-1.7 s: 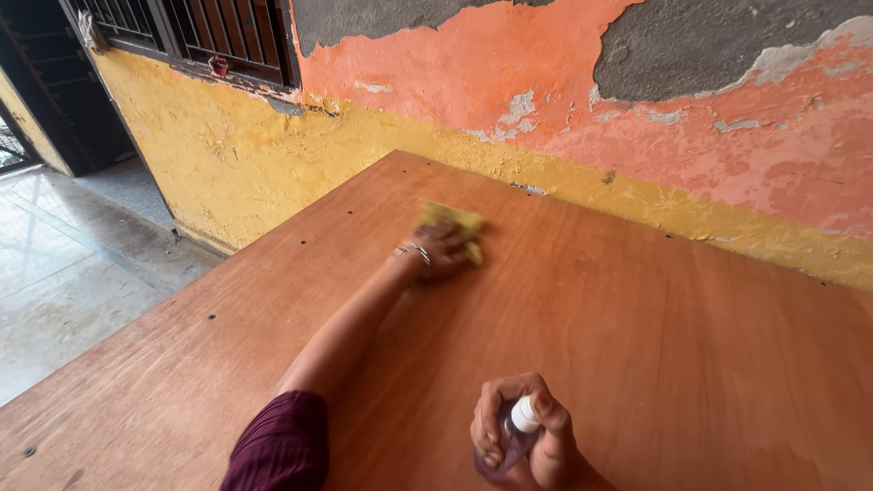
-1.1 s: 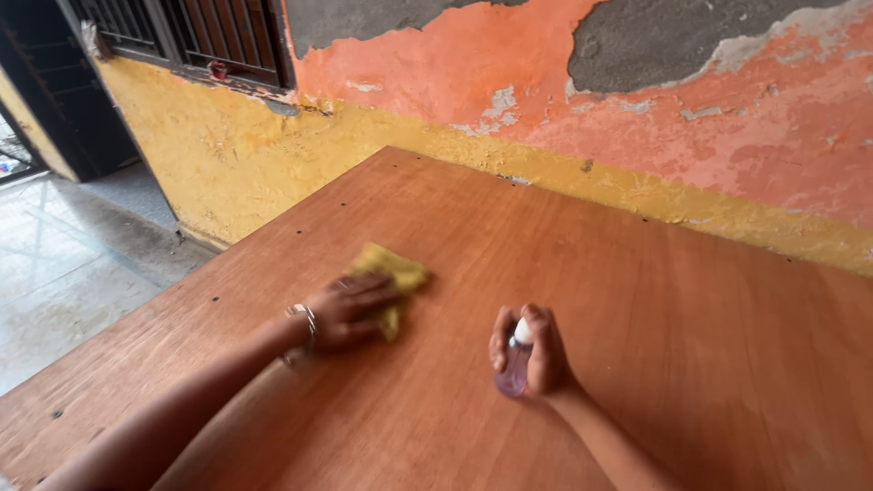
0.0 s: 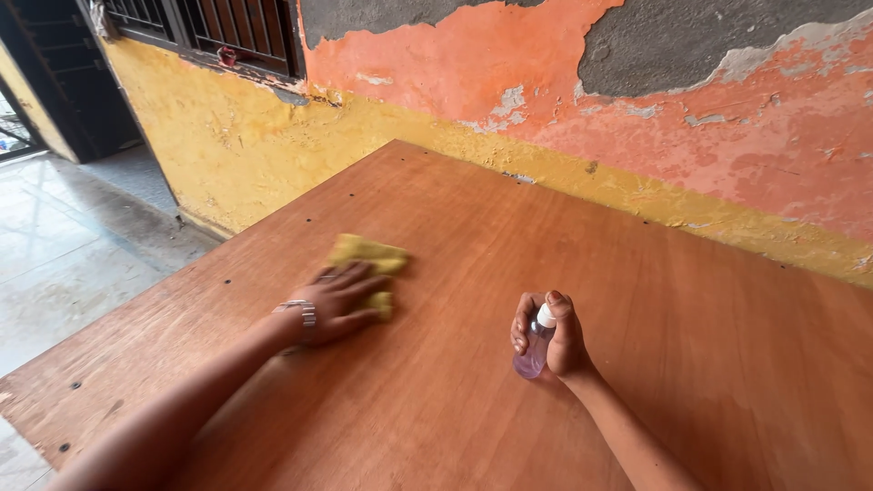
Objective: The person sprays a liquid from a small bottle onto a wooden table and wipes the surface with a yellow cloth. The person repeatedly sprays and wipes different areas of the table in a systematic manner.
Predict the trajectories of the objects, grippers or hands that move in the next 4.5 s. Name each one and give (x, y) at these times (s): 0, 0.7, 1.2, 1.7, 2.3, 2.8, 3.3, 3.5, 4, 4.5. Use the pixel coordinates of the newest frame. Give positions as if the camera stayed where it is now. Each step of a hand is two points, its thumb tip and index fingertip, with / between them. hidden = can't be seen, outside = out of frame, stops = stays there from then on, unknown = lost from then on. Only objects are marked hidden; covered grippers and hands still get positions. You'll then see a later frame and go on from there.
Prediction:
yellow cloth: (363, 270) (457, 224) (395, 339) (462, 257) (430, 311) (432, 316) (467, 293) (470, 295) (458, 340) (433, 364)
left hand: (380, 314)/(385, 273) (476, 244)/(471, 215) (378, 332)/(405, 323) (452, 258)/(471, 239) (413, 275)/(456, 236) (414, 324)/(443, 286) (480, 299)/(481, 264) (480, 305)/(484, 272) (466, 350)/(465, 306) (417, 377)/(428, 338)

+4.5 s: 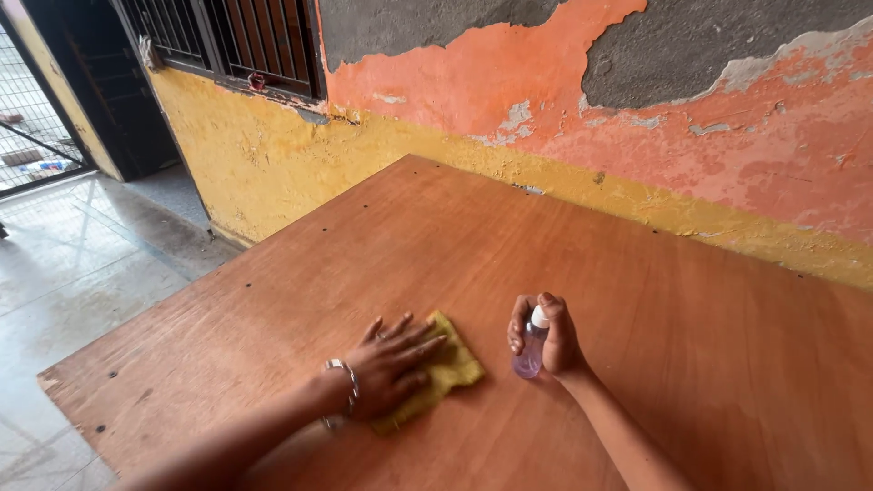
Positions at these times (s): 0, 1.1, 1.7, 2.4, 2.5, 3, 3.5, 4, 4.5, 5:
yellow cloth: (431, 368) (360, 261) (386, 267) (422, 289) (434, 296) (402, 282) (470, 310) (454, 319) (420, 289) (448, 291)
left hand: (416, 380)/(427, 344) (362, 282)/(355, 259) (398, 277)/(372, 253) (440, 296)/(401, 264) (448, 312)/(414, 276) (425, 293)/(387, 260) (468, 331)/(477, 310) (462, 338)/(442, 306) (437, 292)/(400, 262) (458, 299)/(422, 264)

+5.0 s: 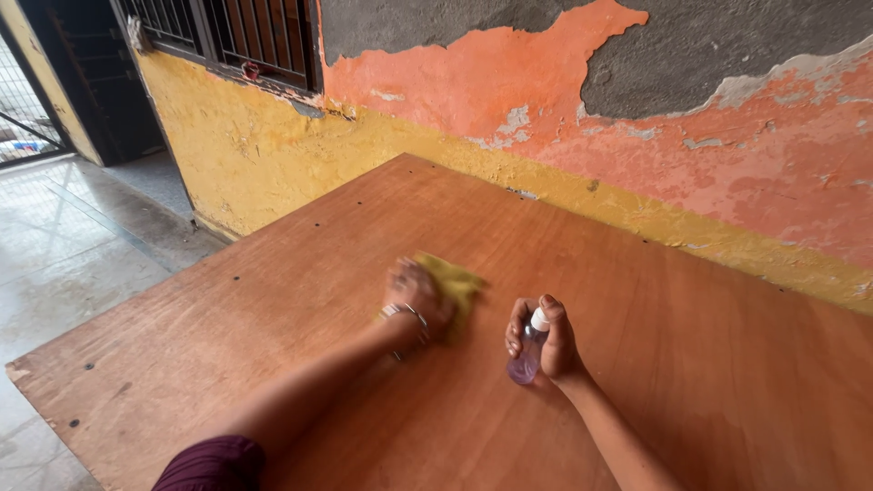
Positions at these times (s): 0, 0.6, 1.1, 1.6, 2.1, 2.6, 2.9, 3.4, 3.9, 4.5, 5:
yellow cloth: (442, 291) (483, 408) (460, 371) (473, 404) (472, 486) outside (480, 479) (450, 477) (435, 320) (392, 304) (455, 367)
small purple spray bottle with white nozzle: (529, 348) (528, 354) (529, 349) (531, 355) (531, 355) (531, 355) (531, 355) (531, 355) (531, 355) (544, 337) (531, 421)
left hand: (452, 299)/(417, 262) (493, 427)/(496, 368) (428, 421)/(444, 390) (467, 423)/(477, 362) outside outside (468, 476)/(509, 459) (462, 463)/(473, 418) (426, 356)/(419, 297) (413, 330)/(381, 278) (466, 393)/(452, 325)
right hand: (547, 297)/(523, 333) (542, 302)/(518, 335) (557, 286)/(527, 317) (543, 362)/(560, 355) (500, 477)/(490, 460) (463, 437)/(454, 434) (459, 413)/(449, 404) (456, 437)/(437, 420) (517, 316)/(595, 271) (533, 297)/(550, 290) (543, 359)/(560, 325)

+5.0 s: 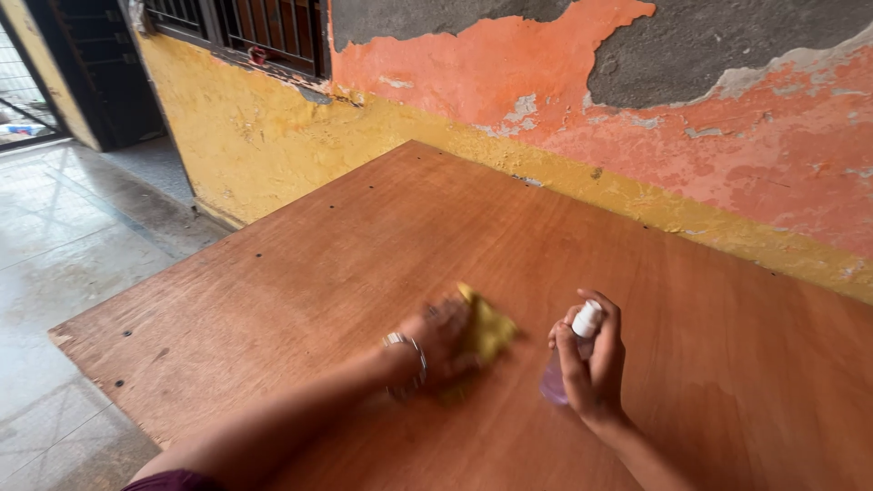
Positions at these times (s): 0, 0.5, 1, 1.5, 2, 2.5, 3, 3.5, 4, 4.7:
yellow cloth: (473, 336) (490, 376) (445, 325) (351, 259) (547, 309) (515, 361) (545, 292) (534, 318) (601, 429) (589, 382)
small purple spray bottle with white nozzle: (570, 355) (555, 353) (556, 362) (577, 365) (635, 391) (680, 395) (705, 384) (720, 371) (720, 377) (737, 363)
left hand: (484, 359)/(470, 297) (512, 413)/(508, 338) (454, 361)/(447, 315) (388, 263)/(359, 229) (555, 337)/(563, 300) (526, 383)/(529, 336) (570, 309)/(555, 272) (545, 349)/(549, 315) (610, 468)/(616, 403) (604, 414)/(608, 364)
right hand: (562, 323)/(577, 292) (554, 329)/(566, 300) (538, 342)/(561, 316) (545, 338)/(563, 325) (606, 367)/(609, 359) (672, 388)/(623, 378) (700, 338)/(657, 367) (716, 328)/(687, 355) (721, 328)/(687, 355) (750, 322)/(710, 338)

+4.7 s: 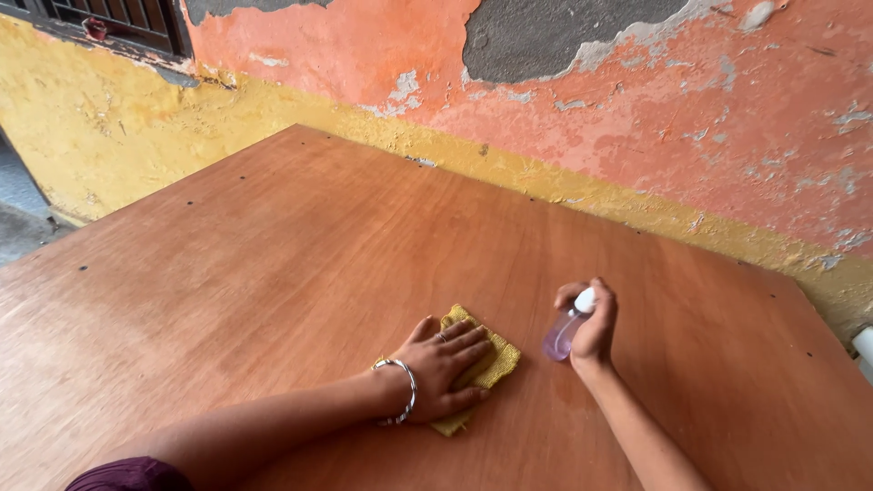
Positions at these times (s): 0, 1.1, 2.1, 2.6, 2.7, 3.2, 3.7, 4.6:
yellow cloth: (467, 363) (343, 265) (520, 411) (502, 307) (486, 328) (652, 363) (597, 366) (668, 380)
small purple spray bottle with white nozzle: (569, 326) (613, 326) (617, 326) (735, 421) (736, 432) (739, 434) (750, 448) (752, 454)
left hand: (479, 393)/(485, 342) (379, 272)/(352, 239) (534, 455)/(534, 386) (525, 327)/(511, 284) (508, 348)/(498, 302) (667, 408)/(669, 348) (610, 400)/(613, 340) (695, 414)/(683, 355)
right hand: (601, 284)/(572, 303) (642, 282)/(625, 302) (645, 280)/(626, 306) (781, 379)/(744, 407) (786, 391)/(746, 418) (791, 395)/(746, 422) (809, 405)/(758, 433) (833, 425)/(766, 449)

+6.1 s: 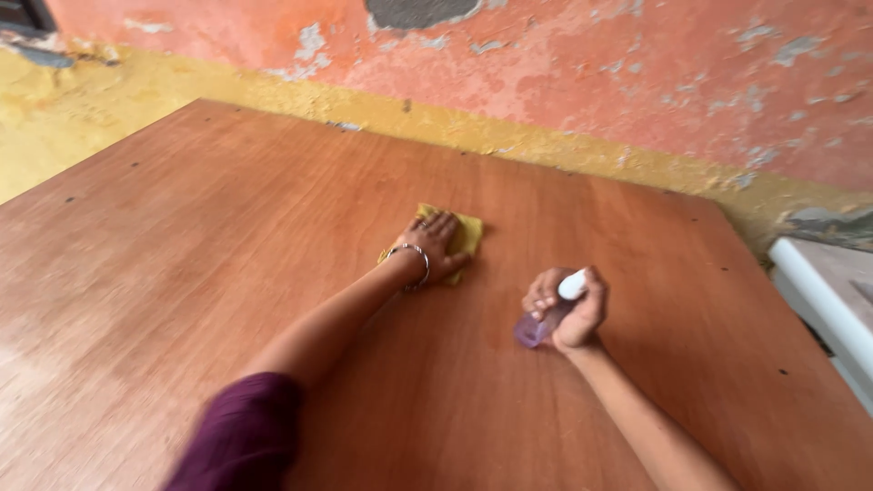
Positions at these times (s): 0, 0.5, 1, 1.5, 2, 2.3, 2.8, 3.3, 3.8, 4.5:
yellow cloth: (443, 240) (444, 344) (471, 242) (284, 263) (550, 351) (532, 261) (266, 212) (626, 319) (485, 250) (601, 399)
small purple spray bottle with white nozzle: (548, 311) (545, 323) (543, 319) (532, 326) (559, 310) (571, 316) (571, 320) (584, 331) (671, 334) (610, 312)
left hand: (470, 259)/(455, 218) (452, 374)/(461, 314) (503, 258)/(482, 219) (316, 278)/(296, 227) (552, 290)/(546, 294) (556, 285)/(544, 246) (306, 216)/(278, 181) (596, 347)/(613, 314) (500, 275)/(497, 229) (590, 373)/(595, 307)
right hand: (591, 270)/(557, 308) (586, 284)/(551, 320) (583, 282)/(551, 318) (554, 295)/(534, 327) (615, 261)/(573, 306) (615, 266)/(579, 308) (601, 274)/(573, 312) (597, 271)/(577, 316) (696, 265)/(669, 310) (658, 251)/(614, 285)

